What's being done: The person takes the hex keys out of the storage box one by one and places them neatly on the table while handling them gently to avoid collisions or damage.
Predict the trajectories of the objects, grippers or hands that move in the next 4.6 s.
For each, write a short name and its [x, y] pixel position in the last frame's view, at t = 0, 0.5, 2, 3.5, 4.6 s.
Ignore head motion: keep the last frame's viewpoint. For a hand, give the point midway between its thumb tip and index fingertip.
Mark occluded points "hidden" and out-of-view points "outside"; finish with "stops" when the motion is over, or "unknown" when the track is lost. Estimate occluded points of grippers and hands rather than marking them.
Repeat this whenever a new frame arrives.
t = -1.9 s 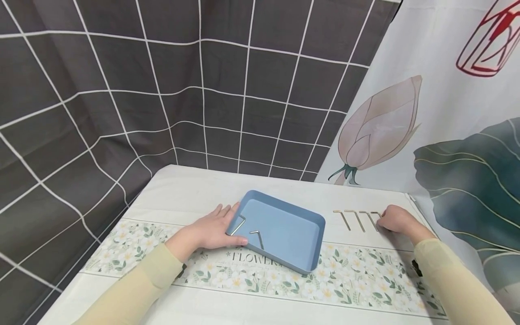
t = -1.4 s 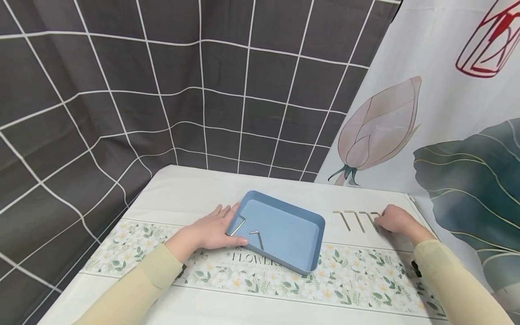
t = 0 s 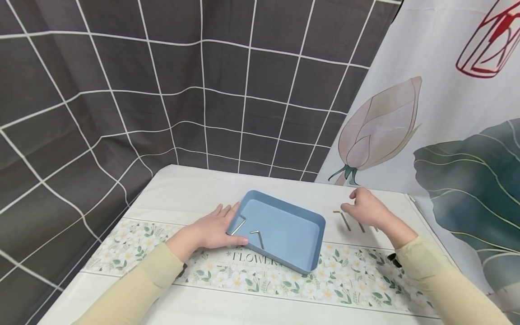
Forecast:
right hand: [353, 203] [336, 203] [297, 213] [267, 231] [260, 239]

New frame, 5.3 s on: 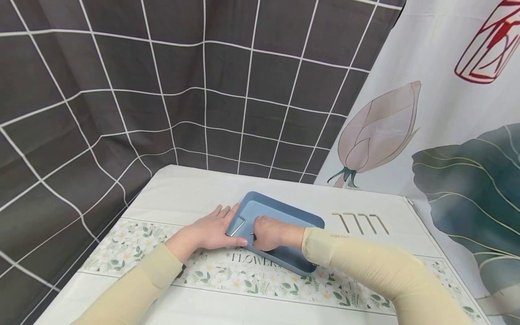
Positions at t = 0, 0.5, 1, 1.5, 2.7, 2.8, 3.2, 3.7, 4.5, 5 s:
silver L-shaped hex key: [254, 237] [256, 237] [258, 239] [257, 238] [264, 233] [266, 232] [272, 227] [282, 223] [296, 222] [304, 222]
right hand: [260, 241] [265, 243] [267, 242] [265, 242] [272, 241] [274, 240] [279, 235] [289, 232] [303, 229] [311, 229]

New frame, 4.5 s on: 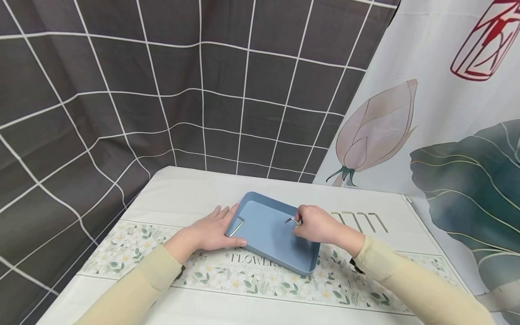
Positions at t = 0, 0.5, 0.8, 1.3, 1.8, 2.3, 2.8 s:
silver L-shaped hex key: [295, 221] [303, 221] [308, 220] [321, 220] [334, 218] [347, 216] [360, 214]
right hand: [302, 229] [309, 228] [315, 228] [326, 227] [340, 225] [354, 222] [369, 220]

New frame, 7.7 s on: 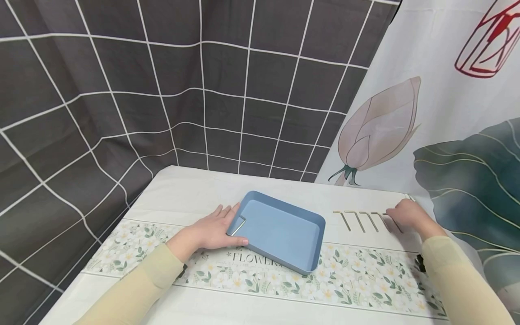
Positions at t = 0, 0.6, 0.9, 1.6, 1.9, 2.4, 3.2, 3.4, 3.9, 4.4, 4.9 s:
right hand: [400, 216] [380, 198] [367, 194] [336, 193] [327, 196] [316, 200] [297, 206] [292, 209] [282, 214] [273, 217] [264, 222]

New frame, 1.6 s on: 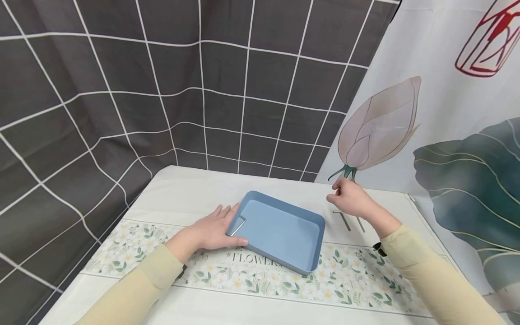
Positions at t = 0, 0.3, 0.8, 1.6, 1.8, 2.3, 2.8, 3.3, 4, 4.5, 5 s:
right hand: [336, 193] [327, 196] [316, 200] [297, 206] [292, 209] [282, 214] [272, 217] [263, 222] [253, 234] [248, 233] [244, 232]

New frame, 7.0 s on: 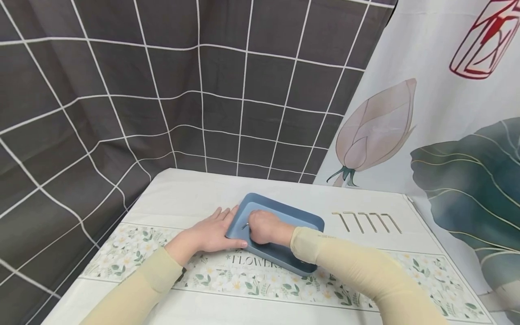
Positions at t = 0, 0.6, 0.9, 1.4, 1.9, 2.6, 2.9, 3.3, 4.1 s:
silver L-shaped hex key: [248, 225] [251, 226] [254, 226] [255, 223] [258, 219] [266, 217] [272, 216] [278, 215] [288, 213]
right hand: [256, 235] [259, 235] [261, 235] [262, 234] [266, 231] [276, 228] [279, 226] [287, 225] [296, 221]

